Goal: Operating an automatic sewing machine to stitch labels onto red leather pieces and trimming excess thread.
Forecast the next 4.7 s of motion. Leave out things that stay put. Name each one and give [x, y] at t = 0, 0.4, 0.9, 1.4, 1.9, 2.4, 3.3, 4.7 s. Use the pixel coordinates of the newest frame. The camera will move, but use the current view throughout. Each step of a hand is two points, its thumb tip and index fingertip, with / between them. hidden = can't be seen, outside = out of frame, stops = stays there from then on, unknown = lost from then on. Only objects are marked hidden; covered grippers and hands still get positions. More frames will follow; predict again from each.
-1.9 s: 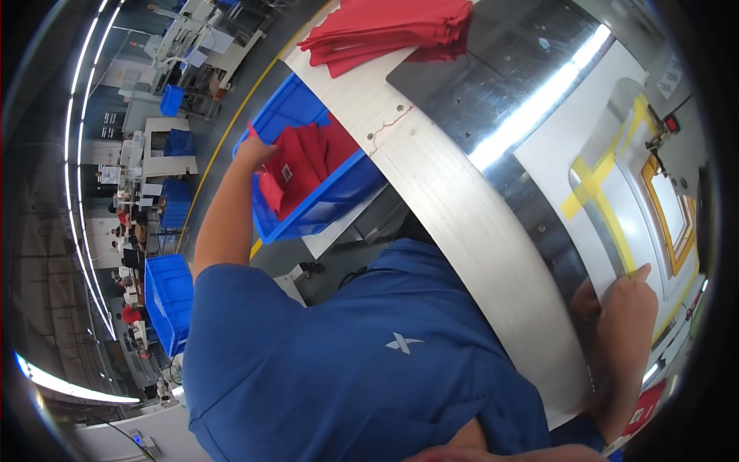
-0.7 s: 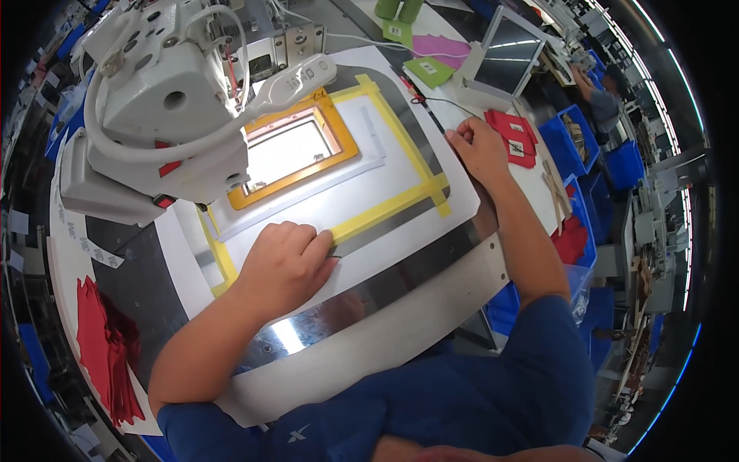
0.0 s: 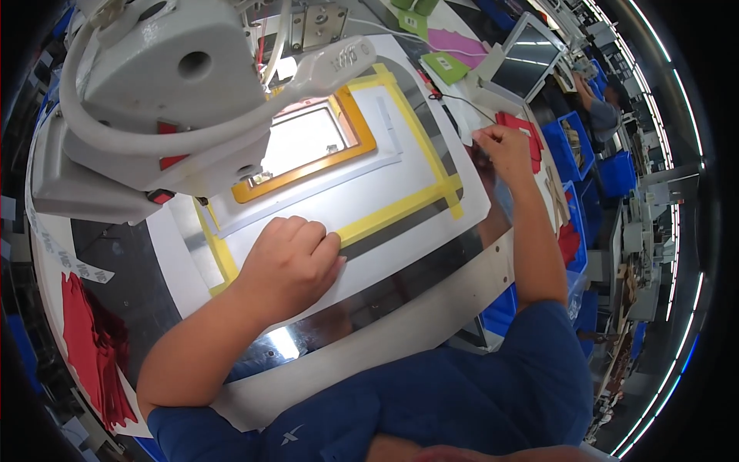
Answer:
thin white backing sheet: [468, 124] [371, 262] [305, 200] [315, 182] [301, 160] [299, 156] [306, 151] [307, 151]
left hand: [331, 263]/[332, 249] [345, 286]/[346, 255] [298, 287]/[265, 244] [361, 295]/[338, 221] [353, 282]/[332, 206] [353, 277]/[332, 203] [344, 282]/[332, 201] [357, 275]/[343, 193]
right hand: [475, 137]/[477, 137] [392, 249]/[399, 237] [384, 181]/[385, 176] [377, 223]/[369, 209] [361, 230]/[365, 210] [357, 237]/[364, 212] [366, 162]/[378, 158] [361, 158]/[358, 141]

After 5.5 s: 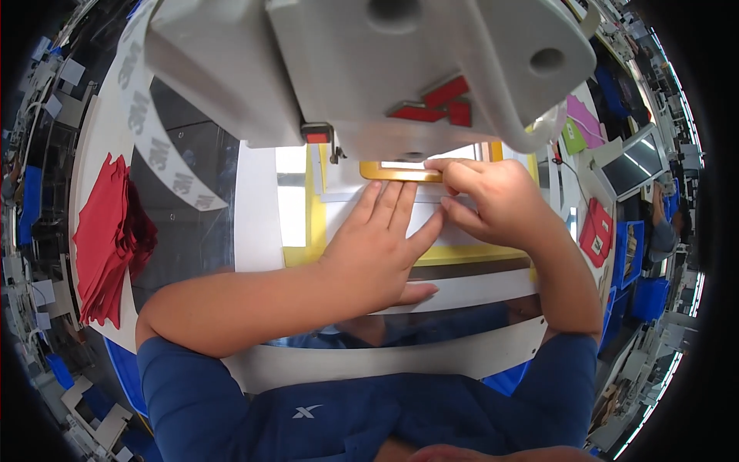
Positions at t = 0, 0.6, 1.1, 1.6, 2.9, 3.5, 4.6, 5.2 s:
thin white backing sheet: [425, 159] [449, 145] [442, 144] [442, 144] [442, 144] [442, 144] hidden hidden
large red leather panel: hidden [91, 252] [97, 225] [194, 164] [241, 168] [342, 158] [433, 150] [425, 151]
left hand: [428, 286]/[438, 211] [191, 219]/[186, 205] [102, 239]/[102, 224] [253, 246]/[232, 195] [286, 273]/[247, 204] [270, 243]/[236, 179] [350, 288]/[345, 211] [351, 285]/[351, 205]
right hand: [452, 200]/[447, 182] [446, 203]/[444, 182] [450, 233]/[462, 222] [367, 276]/[369, 248] [320, 265]/[335, 224] [433, 243]/[446, 207] [496, 243]/[506, 240] [495, 243]/[507, 234]

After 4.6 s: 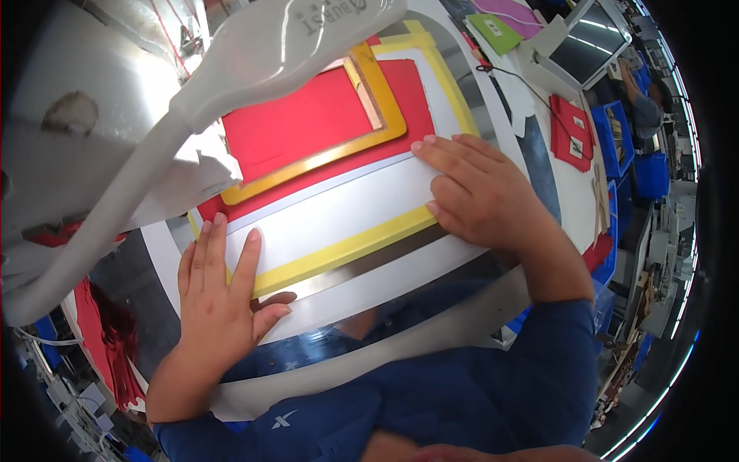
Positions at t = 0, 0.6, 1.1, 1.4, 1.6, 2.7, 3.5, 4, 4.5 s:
large red leather panel: [306, 129] [305, 132] [314, 141] [306, 132] [305, 130] [289, 125] [305, 129] [301, 181] [301, 181]
small red leather patch with white label: hidden hidden hidden hidden hidden [560, 137] [406, 152] [309, 129] [291, 134]
left hand: [290, 306]/[250, 234] [293, 300]/[251, 226] [296, 298]/[253, 225] [284, 290]/[227, 219] [277, 284]/[222, 219] [230, 240]/[184, 206] [285, 236]/[239, 184] [289, 242]/[260, 184] [282, 241]/[249, 179]
right hand: [438, 198]/[448, 190] [439, 197]/[448, 183] [444, 194]/[453, 182] [439, 195]/[450, 182] [441, 195]/[452, 178] [574, 142]/[575, 132] [434, 144]/[449, 136] [318, 98]/[313, 94] [289, 106]/[282, 102]

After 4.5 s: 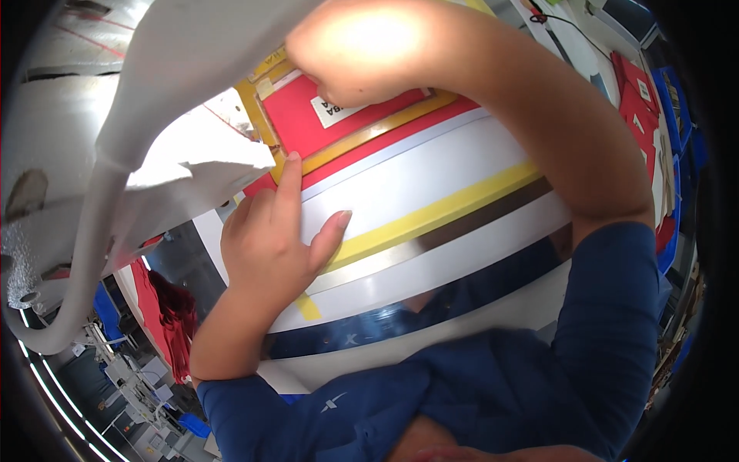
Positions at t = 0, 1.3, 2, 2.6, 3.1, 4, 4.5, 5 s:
small red leather patch with white label: [335, 106] hidden [306, 129] [317, 112] [333, 107] [360, 119] [370, 111] [363, 123]
left hand: [336, 218]/[295, 158] [315, 205]/[295, 183] [323, 211]/[296, 156] [327, 217]/[290, 158] [417, 243]/[366, 154] [434, 219]/[389, 141] [435, 215]/[394, 136] [423, 216]/[389, 136]
right hand: [327, 77]/[320, 74] [345, 141]/[324, 156] [316, 109]/[297, 103] [312, 91]/[284, 96] [320, 83]/[284, 93] [338, 79]/[320, 87] [335, 39]/[335, 36] [310, 71]/[340, 64]

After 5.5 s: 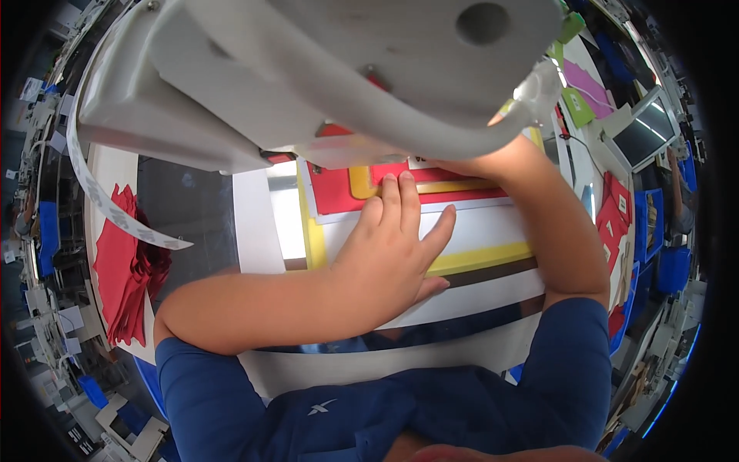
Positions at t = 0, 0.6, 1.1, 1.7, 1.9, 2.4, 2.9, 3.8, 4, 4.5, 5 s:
small red leather patch with white label: [418, 171] [409, 186] [422, 184] [419, 184] [420, 185] [419, 185] [423, 183] [407, 185] [396, 185] [363, 190] [327, 195]
left hand: [442, 279]/[449, 207] [426, 312]/[448, 249] [419, 313]/[441, 237] [419, 259]/[432, 186] [424, 258]/[429, 188] [423, 256]/[430, 185] [436, 252]/[437, 185] [420, 257]/[427, 193] [405, 257]/[413, 193] [363, 262]/[374, 199] [333, 266]/[343, 197]
right hand: [416, 132]/[395, 125] [416, 175]/[390, 162] [491, 161]/[482, 146] [475, 196]/[474, 173] [471, 197]/[468, 161] [473, 206]/[469, 163] [474, 194]/[471, 156] [467, 196]/[459, 157] [459, 198]/[449, 156] [429, 206]/[415, 162] [403, 213]/[390, 170]

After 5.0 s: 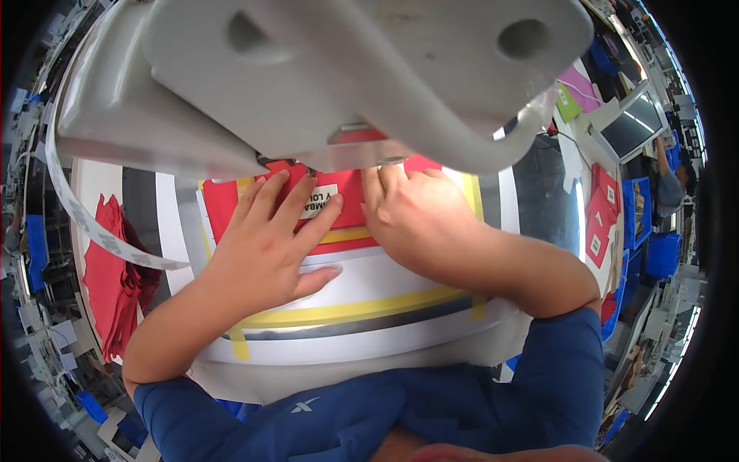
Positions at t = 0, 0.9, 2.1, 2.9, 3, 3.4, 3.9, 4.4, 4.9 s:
small red leather patch with white label: [318, 196] [334, 193] [341, 198] [345, 196] [345, 193] [338, 190] [327, 150] [333, 134] [333, 165]
left hand: [327, 269]/[334, 199] [342, 208]/[354, 158] [343, 207]/[361, 159] [325, 212]/[339, 176] [325, 213]/[338, 177] [319, 205]/[334, 170] [287, 167]/[304, 139] [299, 142]/[321, 119] [307, 161]/[313, 143]
right hand: [395, 212]/[380, 169] [399, 239]/[395, 223] [413, 260]/[404, 249] [398, 257]/[400, 246] [396, 257]/[398, 245] [392, 255]/[390, 239] [375, 237]/[368, 210] [383, 228]/[380, 195] [391, 243]/[392, 214]

